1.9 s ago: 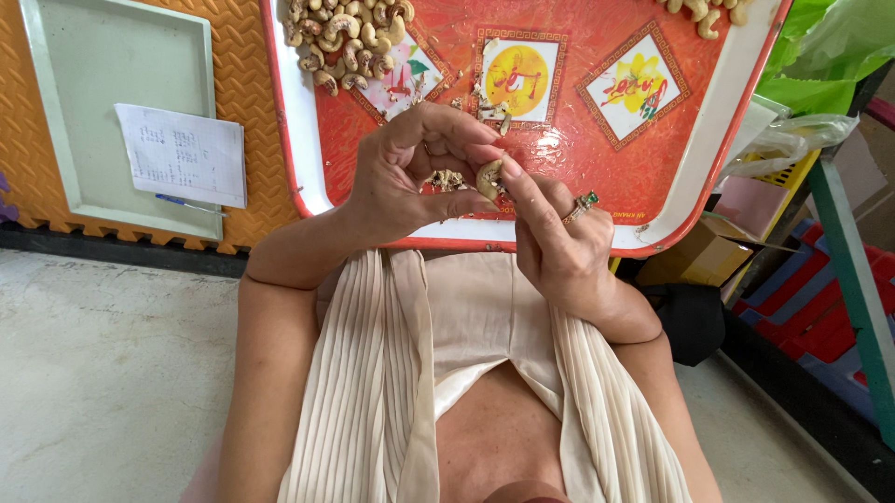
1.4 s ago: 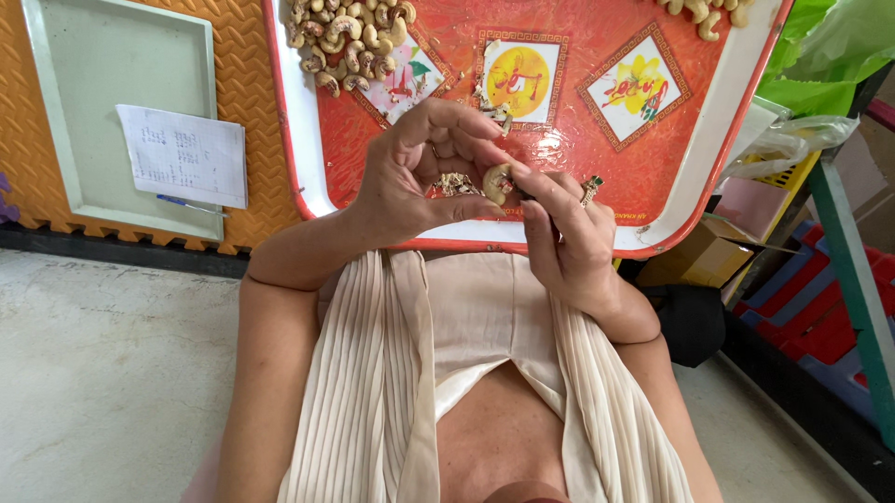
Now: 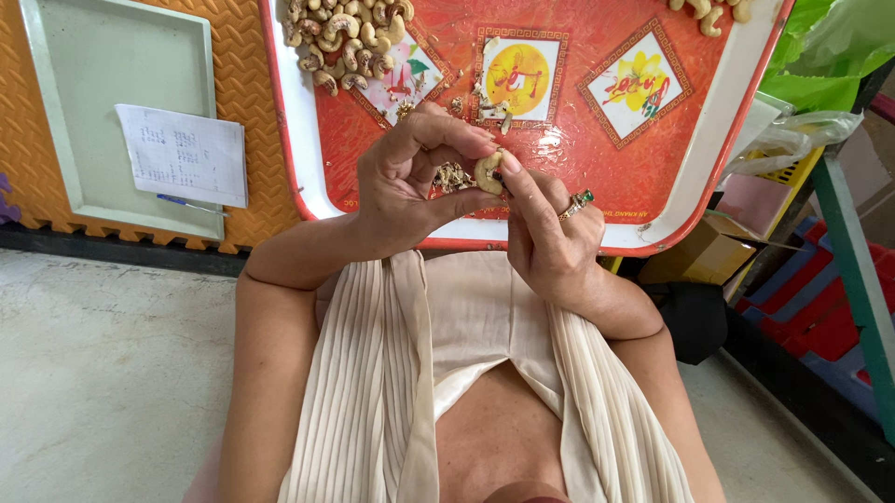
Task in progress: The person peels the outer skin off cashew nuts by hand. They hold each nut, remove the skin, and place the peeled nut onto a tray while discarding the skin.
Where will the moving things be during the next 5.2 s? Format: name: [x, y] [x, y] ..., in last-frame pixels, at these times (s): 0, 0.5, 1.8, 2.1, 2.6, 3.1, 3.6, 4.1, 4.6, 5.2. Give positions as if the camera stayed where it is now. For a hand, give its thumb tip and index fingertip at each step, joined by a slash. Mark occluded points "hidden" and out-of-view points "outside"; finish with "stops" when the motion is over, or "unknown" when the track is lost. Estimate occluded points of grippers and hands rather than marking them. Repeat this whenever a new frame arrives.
cashew nut: [487, 173] [486, 171] [505, 184] [497, 173] [498, 189] [477, 145] [456, 107] [450, 107] [492, 156] [484, 171]
small black-handled peeling knife: [505, 186] [508, 189] [537, 201] [534, 199] [532, 193] [521, 166] [780, 200] [681, 192] [552, 185] [518, 187]
left hand: [498, 202]/[485, 143] [497, 200]/[476, 148] [490, 183]/[497, 163] [497, 191]/[504, 156] [498, 198]/[500, 168] [469, 128]/[480, 113] [455, 95]/[457, 84] [448, 97]/[451, 86] [488, 150]/[497, 132] [474, 171]/[478, 150]
right hand: [518, 198]/[504, 161] [507, 195]/[504, 158] [527, 198]/[515, 159] [522, 196]/[512, 159] [533, 199]/[520, 168] [521, 171]/[523, 151] [755, 190]/[742, 185] [688, 204]/[694, 194] [557, 194]/[552, 145] [521, 193]/[516, 155]

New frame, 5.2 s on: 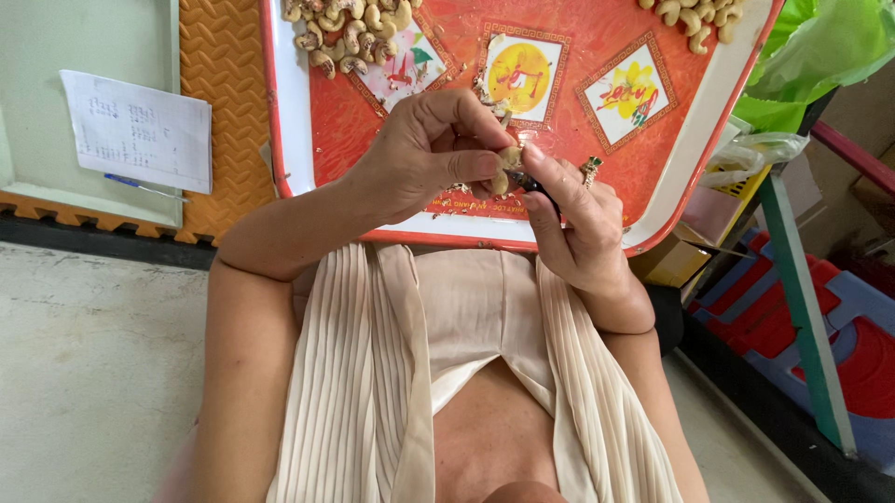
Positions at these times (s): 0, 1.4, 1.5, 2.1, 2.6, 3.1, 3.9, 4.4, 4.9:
cashew nut: [505, 166] [509, 156] [515, 156] [506, 148] [511, 163] [512, 167] [518, 182] [506, 197] [522, 207]
small black-handled peeling knife: [533, 186] [521, 133] [522, 132] [546, 176] [545, 190] [553, 194] [553, 209] [532, 218] [537, 221]
left hand: [496, 166]/[499, 145] [504, 156]/[497, 137] [509, 159]/[499, 137] [501, 147]/[500, 126] [505, 168]/[503, 144] [503, 173]/[500, 150] [511, 193]/[507, 180] [498, 206]/[496, 214] [514, 219]/[513, 228]
right hand: [533, 192]/[533, 153] [545, 175]/[527, 136] [545, 176]/[527, 139] [551, 189]/[534, 154] [539, 197]/[531, 157] [546, 196]/[527, 158] [545, 205]/[526, 169] [535, 222]/[520, 189] [545, 224]/[528, 186]

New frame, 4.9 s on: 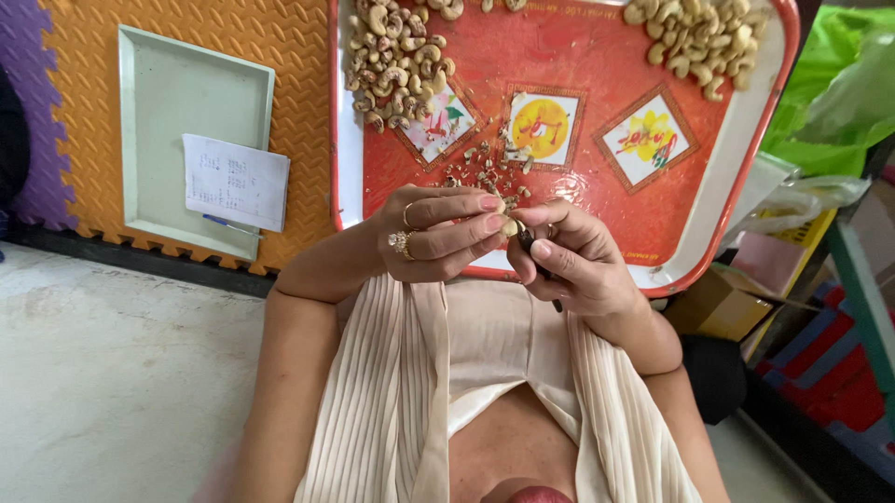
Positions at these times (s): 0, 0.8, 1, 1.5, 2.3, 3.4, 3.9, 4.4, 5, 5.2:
cashew nut: [508, 225] [487, 179] [491, 202] [500, 223] [501, 222] [504, 215] stops
small black-handled peeling knife: [531, 243] [522, 215] [551, 229] [531, 244] [532, 243] [542, 225] [535, 239] stops
left hand: [501, 235]/[501, 243] [476, 192]/[478, 170] [482, 214]/[475, 195] [498, 231]/[494, 216] [508, 231]/[496, 217] [500, 223]/[488, 209] [497, 228]/[488, 213] [500, 227]/[492, 212] stops
right hand: [541, 247]/[521, 212] [532, 230]/[519, 193] [554, 238]/[548, 193] [543, 250]/[517, 227] [542, 241]/[512, 218] [547, 230]/[528, 200] [535, 242]/[513, 213] stops

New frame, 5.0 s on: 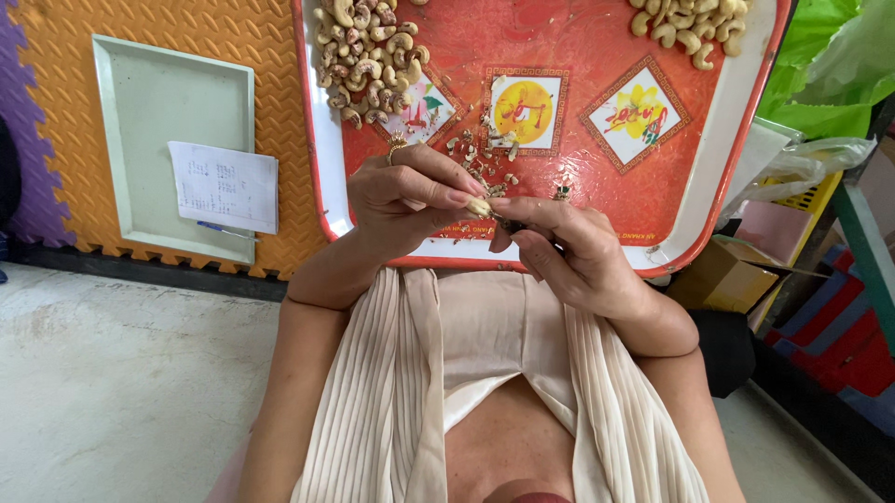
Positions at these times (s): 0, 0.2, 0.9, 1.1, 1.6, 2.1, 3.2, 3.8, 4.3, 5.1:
cashew nut: [478, 205] [478, 206] [480, 201] [487, 205] [483, 209] [479, 210] [483, 206] [461, 199] [475, 202] [496, 205]
small black-handled peeling knife: [513, 226] [513, 225] [511, 223] [510, 222] [517, 222] [513, 226] [519, 220] [524, 216] [530, 219] [515, 224]
left hand: [479, 216]/[468, 205] [480, 214]/[468, 203] [477, 212]/[466, 201] [483, 214]/[471, 211] [477, 219]/[465, 208] [474, 215]/[465, 200] [476, 208]/[467, 199] [473, 211]/[462, 176] [476, 214]/[472, 193] [488, 210]/[490, 194]
right hand: [518, 233]/[493, 201] [515, 230]/[491, 202] [516, 223]/[494, 198] [522, 223]/[503, 194] [529, 233]/[510, 198] [524, 232]/[502, 207] [526, 226]/[507, 199] [536, 220]/[520, 186] [528, 224]/[514, 191] [525, 225]/[505, 201]

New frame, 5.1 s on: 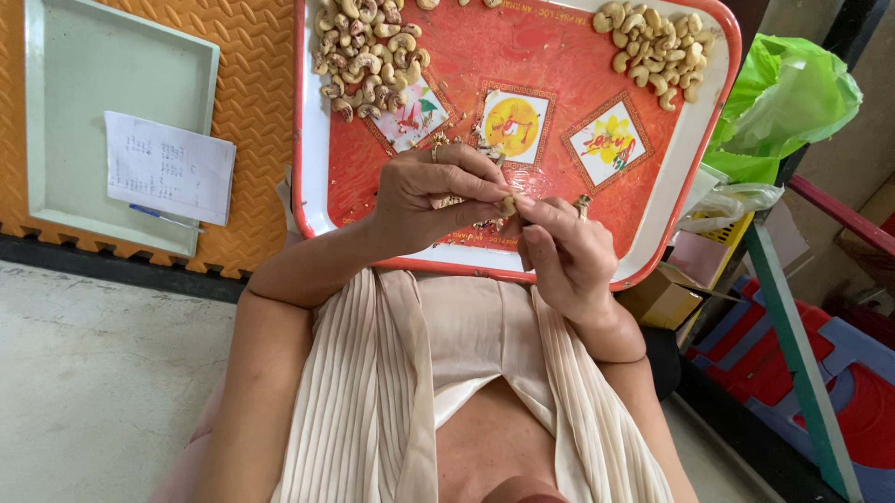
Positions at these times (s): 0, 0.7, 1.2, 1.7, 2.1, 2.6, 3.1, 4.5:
cashew nut: [508, 204] [505, 194] [506, 194] [507, 180] [510, 180] [528, 184] hidden hidden
small black-handled peeling knife: [524, 224] [526, 215] [532, 212] [537, 208] [536, 210] [531, 211] [538, 227] [548, 224]
left hand: [498, 208]/[504, 193] [494, 206]/[496, 183] [500, 204]/[492, 166] [504, 193]/[496, 169] [506, 200]/[502, 182] [522, 187]/[526, 176] [711, 6]/[707, 2] outside
right hand: [533, 226]/[517, 201] [525, 220]/[518, 184] [537, 210]/[520, 181] [537, 214]/[525, 179] [539, 206]/[526, 176] [517, 216]/[518, 196] [529, 228]/[525, 210] [536, 226]/[530, 207]

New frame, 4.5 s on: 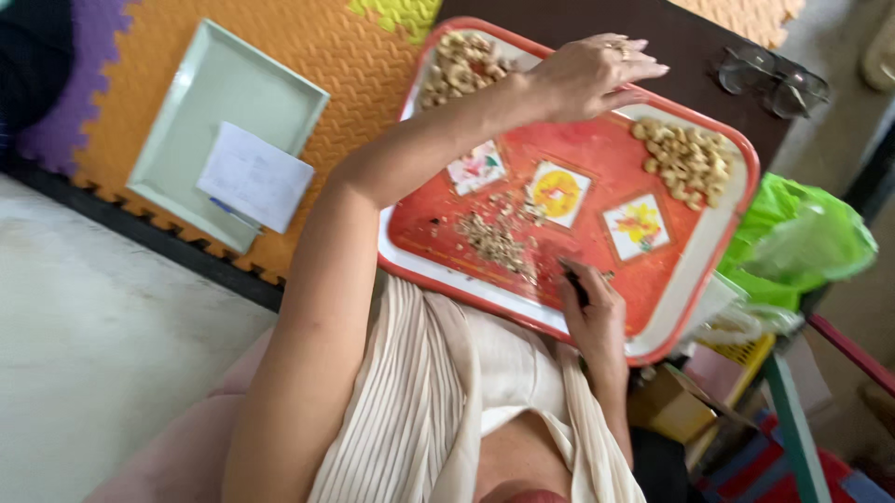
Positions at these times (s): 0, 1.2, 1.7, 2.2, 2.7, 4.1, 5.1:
small black-handled peeling knife: [575, 284] [798, 263] [735, 235] [751, 186] [713, 185] [544, 212] hidden
cashew nut: hidden hidden hidden [568, 169] [541, 162] [521, 201] [508, 205]
left hand: [648, 110]/[669, 72] [574, 104]/[599, 94] [678, 122]/[681, 122] [572, 177]/[573, 160] [525, 159]/[538, 158] [514, 202]/[531, 184] [502, 203]/[520, 187]
right hand: [564, 283]/[561, 266] [788, 246]/[794, 227] [721, 229]/[714, 233] [740, 178]/[739, 167] [697, 180]/[693, 159] [551, 225]/[545, 195] [549, 222]/[540, 194]

